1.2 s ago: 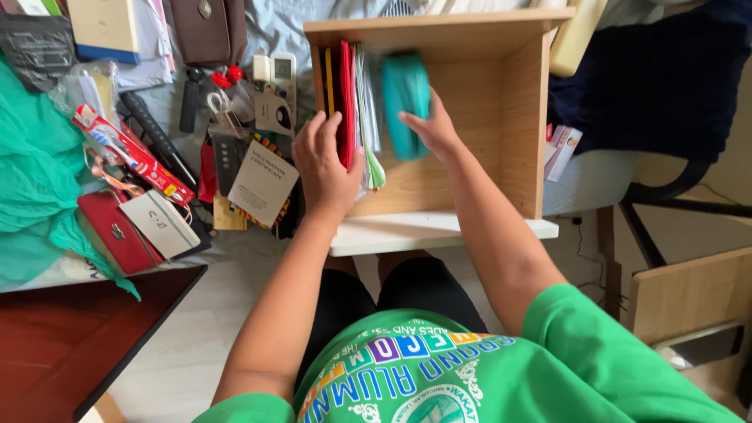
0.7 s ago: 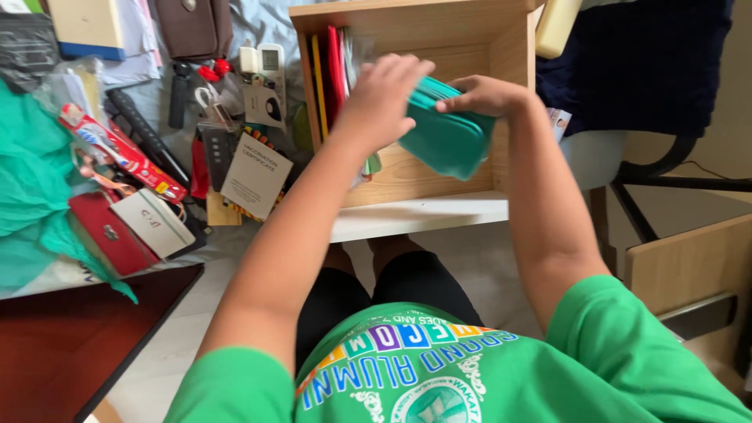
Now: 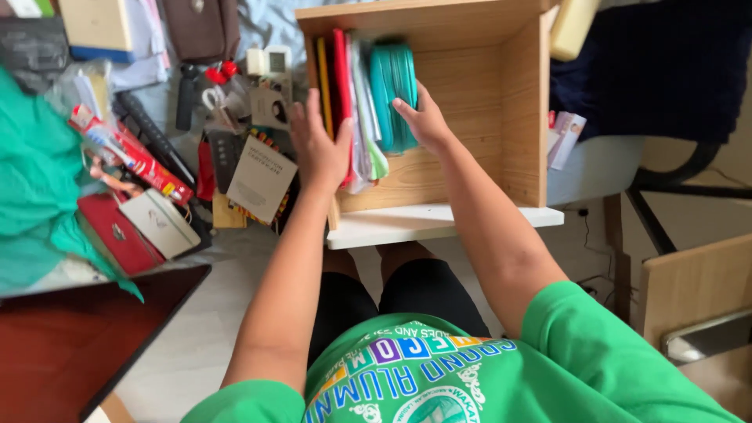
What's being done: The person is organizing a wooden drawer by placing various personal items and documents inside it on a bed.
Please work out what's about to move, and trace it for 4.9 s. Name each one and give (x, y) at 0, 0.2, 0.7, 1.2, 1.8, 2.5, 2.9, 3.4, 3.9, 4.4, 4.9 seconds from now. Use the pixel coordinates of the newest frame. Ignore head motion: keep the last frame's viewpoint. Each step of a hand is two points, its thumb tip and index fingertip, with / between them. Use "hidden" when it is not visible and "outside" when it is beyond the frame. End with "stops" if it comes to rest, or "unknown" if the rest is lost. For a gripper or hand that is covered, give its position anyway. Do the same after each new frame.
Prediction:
white vaccination certificate booklet: (261, 179) (261, 179) (261, 179) (256, 184) (251, 189) (238, 183) stops
clear container with red-rimmed lid: hidden hidden hidden hidden hidden outside outside outside (190, 47) (469, 121) (470, 76)
left hand: (349, 123)/(307, 89) (346, 122)/(311, 97) (249, 175)/(216, 159) (246, 194)/(231, 188) (255, 197)/(237, 194) (203, 97)/(182, 87) (217, 88)/(198, 92) (194, 85)/(196, 92) (214, 116)/(189, 64) (446, 144)/(436, 137) (438, 105)/(431, 81)
right hand: (395, 96)/(403, 75) (392, 94)/(410, 69) (413, 88)/(449, 62) (270, 151)/(267, 113) (258, 176)/(272, 149) outside outside outside (316, 90)/(317, 63) (492, 151)/(495, 136) (492, 103)/(477, 103)

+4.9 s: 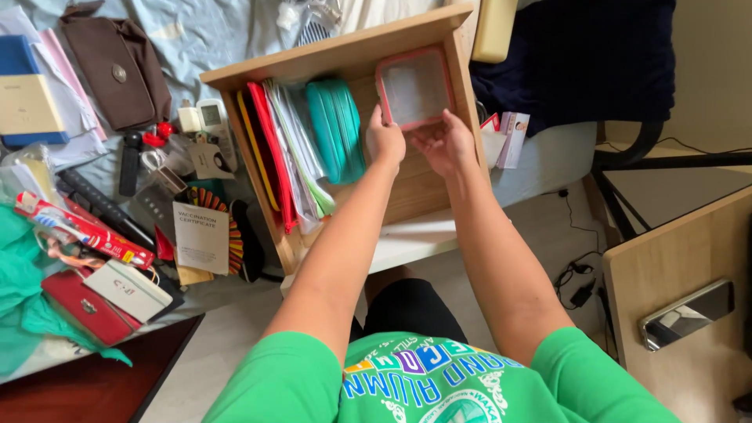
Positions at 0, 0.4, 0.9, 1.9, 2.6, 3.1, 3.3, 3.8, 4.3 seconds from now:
teal zip pouch: (335, 129) (331, 111) (368, 99) (366, 123) stops
white vaccination certificate booklet: (201, 237) (201, 237) (201, 237) (208, 231) (199, 236) (182, 232) (183, 233) (183, 233) hidden
red long wallet: (88, 307) (88, 307) (88, 307) (88, 307) (88, 307) (106, 298) (103, 302) (82, 302) (134, 250)
left hand: (392, 121)/(380, 98) (341, 124)/(302, 106) (377, 112)/(363, 114) (182, 220)/(162, 216) (200, 247)/(175, 242) (116, 303)/(79, 317) (112, 308)/(90, 321) (98, 322)/(77, 327) (107, 289)/(114, 260)
right hand: (445, 109)/(430, 111) (379, 131)/(378, 143) (392, 123)/(384, 129) (254, 198)/(245, 190) (202, 228)/(206, 219) (178, 246)/(182, 234) (134, 293)/(141, 285) (137, 303)/(148, 298) (133, 263)/(134, 244)

